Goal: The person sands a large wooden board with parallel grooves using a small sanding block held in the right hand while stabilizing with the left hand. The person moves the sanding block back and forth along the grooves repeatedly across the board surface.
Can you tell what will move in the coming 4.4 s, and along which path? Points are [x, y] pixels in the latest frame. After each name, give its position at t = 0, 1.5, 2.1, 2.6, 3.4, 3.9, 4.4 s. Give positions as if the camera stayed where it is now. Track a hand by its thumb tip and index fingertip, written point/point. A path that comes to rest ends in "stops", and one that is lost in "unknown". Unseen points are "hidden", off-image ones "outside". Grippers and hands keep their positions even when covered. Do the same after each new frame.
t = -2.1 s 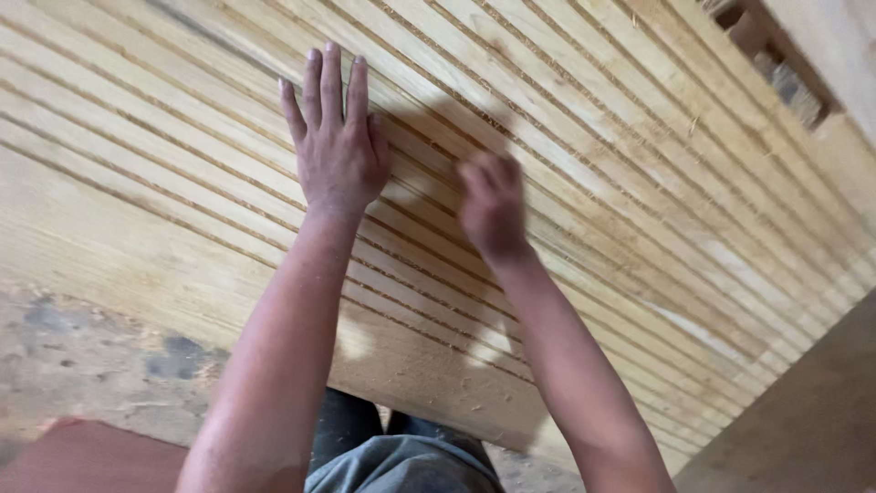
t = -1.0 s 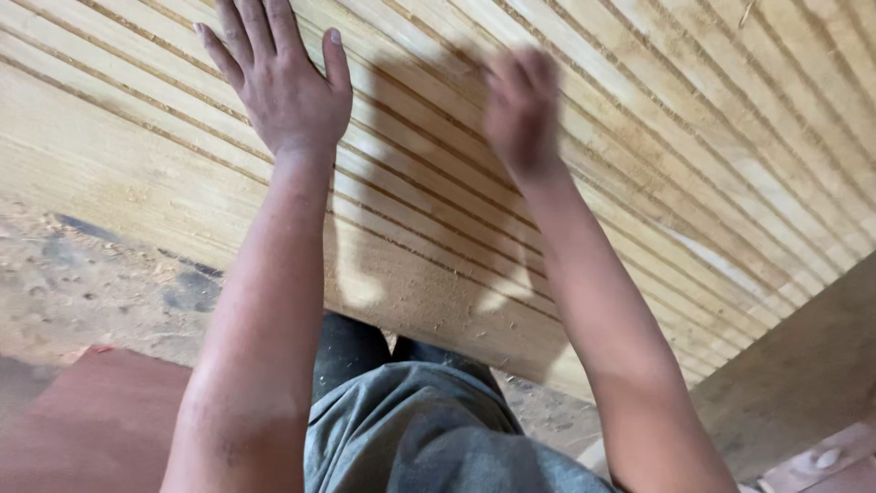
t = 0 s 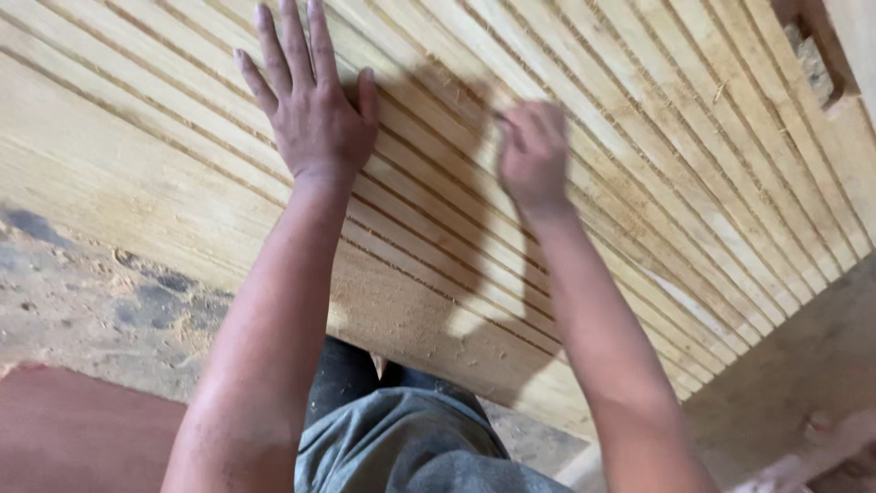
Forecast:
small dark brown sanding block: [501, 119] [489, 122] [485, 127] [492, 127] [512, 137] [479, 98] [484, 105]
left hand: [368, 70]/[308, 3] [375, 80]/[314, 10] [370, 88]/[314, 20] [375, 90]/[318, 21] [371, 80]/[313, 14] stops
right hand: [503, 115]/[495, 115] [497, 118]/[498, 117] [485, 124]/[487, 125] [489, 123]/[486, 124] [511, 131]/[515, 138] [487, 113]/[491, 123] [491, 118]/[499, 113]

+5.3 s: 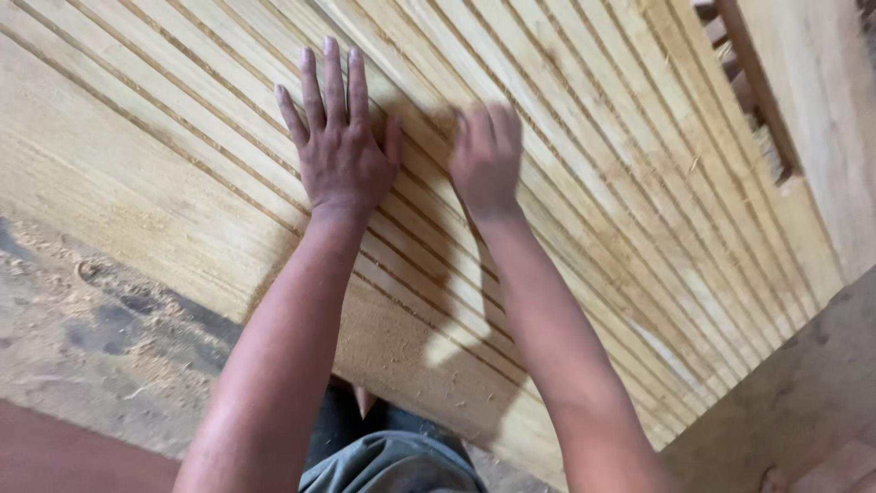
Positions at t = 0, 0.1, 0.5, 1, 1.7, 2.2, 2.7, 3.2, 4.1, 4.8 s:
small dark brown sanding block: [461, 119] [491, 158] [457, 118] [488, 149] [492, 166] [466, 138] [455, 123] [454, 128] [444, 113] [458, 136]
left hand: [396, 117]/[351, 52] [395, 119]/[353, 52] [395, 122]/[351, 57] [391, 118]/[348, 54] [392, 127]/[352, 60] [393, 130]/[352, 63] [390, 131]/[348, 66] stops
right hand: [466, 128]/[471, 131] [491, 149]/[491, 153] [467, 124]/[465, 126] [501, 164]/[499, 166] [495, 161]/[491, 167] [471, 141]/[470, 148] [460, 136]/[461, 143] [463, 141]/[465, 142] [449, 126]/[451, 127] [455, 140]/[457, 141]

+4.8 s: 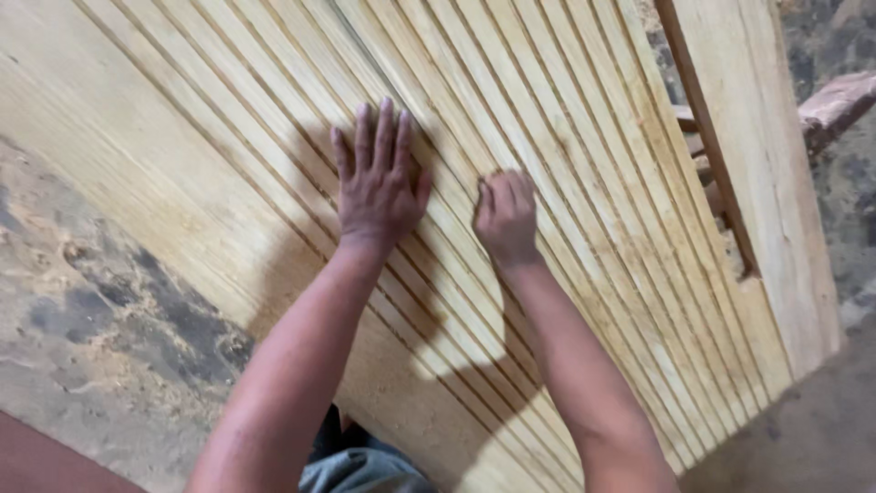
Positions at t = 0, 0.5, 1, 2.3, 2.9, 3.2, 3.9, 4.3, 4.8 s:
small dark brown sanding block: [485, 182] [482, 182] [508, 219] [515, 224] [488, 188] [511, 211] [474, 166] stops
right hand: [481, 185]/[482, 187] [486, 181]/[485, 184] [508, 212]/[508, 211] [514, 222]/[515, 226] [487, 187]/[488, 189] [506, 205]/[508, 208] [481, 183]/[482, 186] [478, 180]/[482, 182] [479, 174]/[481, 175]

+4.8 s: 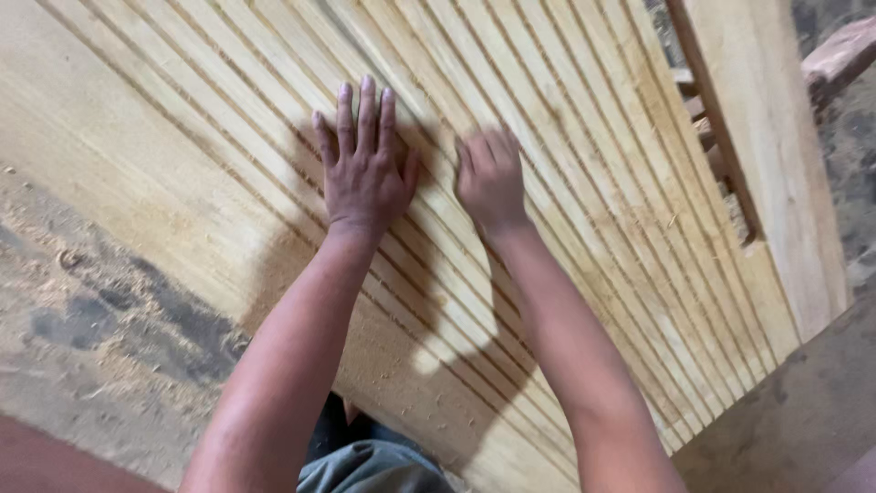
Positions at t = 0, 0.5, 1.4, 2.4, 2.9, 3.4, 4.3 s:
small dark brown sanding block: [461, 141] [476, 167] [404, 75] [535, 242] [531, 248] [547, 276] [520, 338]
left hand: [417, 149]/[384, 90] [415, 151]/[383, 88] [413, 153]/[380, 94] [486, 232]/[487, 187] [491, 233]/[495, 196] [497, 238]/[500, 205] [533, 465]/[539, 435]
right hand: [468, 153]/[470, 154] [478, 162]/[480, 159] [408, 79]/[411, 81] [533, 231]/[536, 229] [528, 239]/[535, 234] [564, 260]/[553, 258] [541, 328]/[525, 317]

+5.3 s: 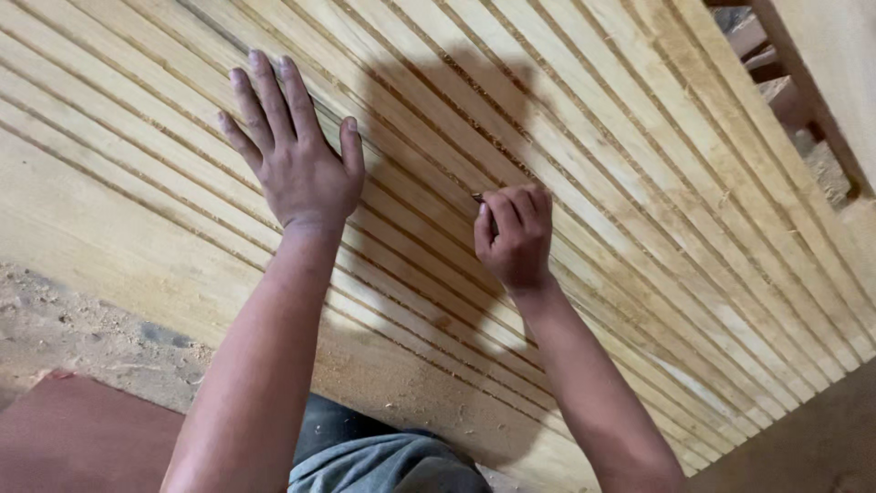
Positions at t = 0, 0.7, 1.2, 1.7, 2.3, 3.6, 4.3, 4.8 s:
small dark brown sanding block: [479, 197] [490, 194] [484, 196] [462, 199] [493, 207] [476, 191] [410, 133] [389, 119]
left hand: [349, 121]/[277, 61] [400, 144]/[336, 82] [406, 145]/[340, 81] [391, 154]/[328, 95] [369, 130]/[299, 70] [366, 120]/[303, 68] [368, 125]/[303, 69] [346, 123]/[307, 64]
right hand: [482, 198]/[482, 195] [484, 197]/[493, 202] [480, 193]/[487, 199] [460, 197]/[469, 206] [475, 189]/[485, 197] [464, 182]/[474, 192] [413, 144]/[427, 152] [388, 124]/[399, 131]

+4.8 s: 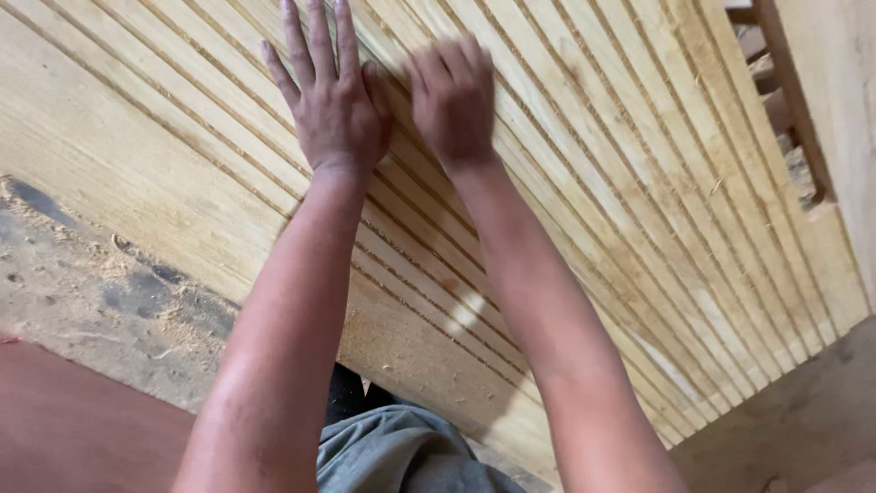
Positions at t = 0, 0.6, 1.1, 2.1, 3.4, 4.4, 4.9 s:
small dark brown sanding block: [412, 66] [447, 113] [447, 110] [458, 91] [458, 91] [533, 190] hidden
left hand: [369, 67]/[335, 2] [368, 68]/[334, 3] [370, 67]/[335, 0] [396, 68]/[363, 0] [425, 157]/[424, 86] [516, 188]/[526, 183] [534, 200]/[543, 196]
right hand: [410, 72]/[421, 79] [448, 113]/[456, 120] [445, 104]/[447, 111] [612, 144]/[661, 128] [580, 244]/[608, 274] [562, 240]/[598, 265] [563, 240]/[597, 266]

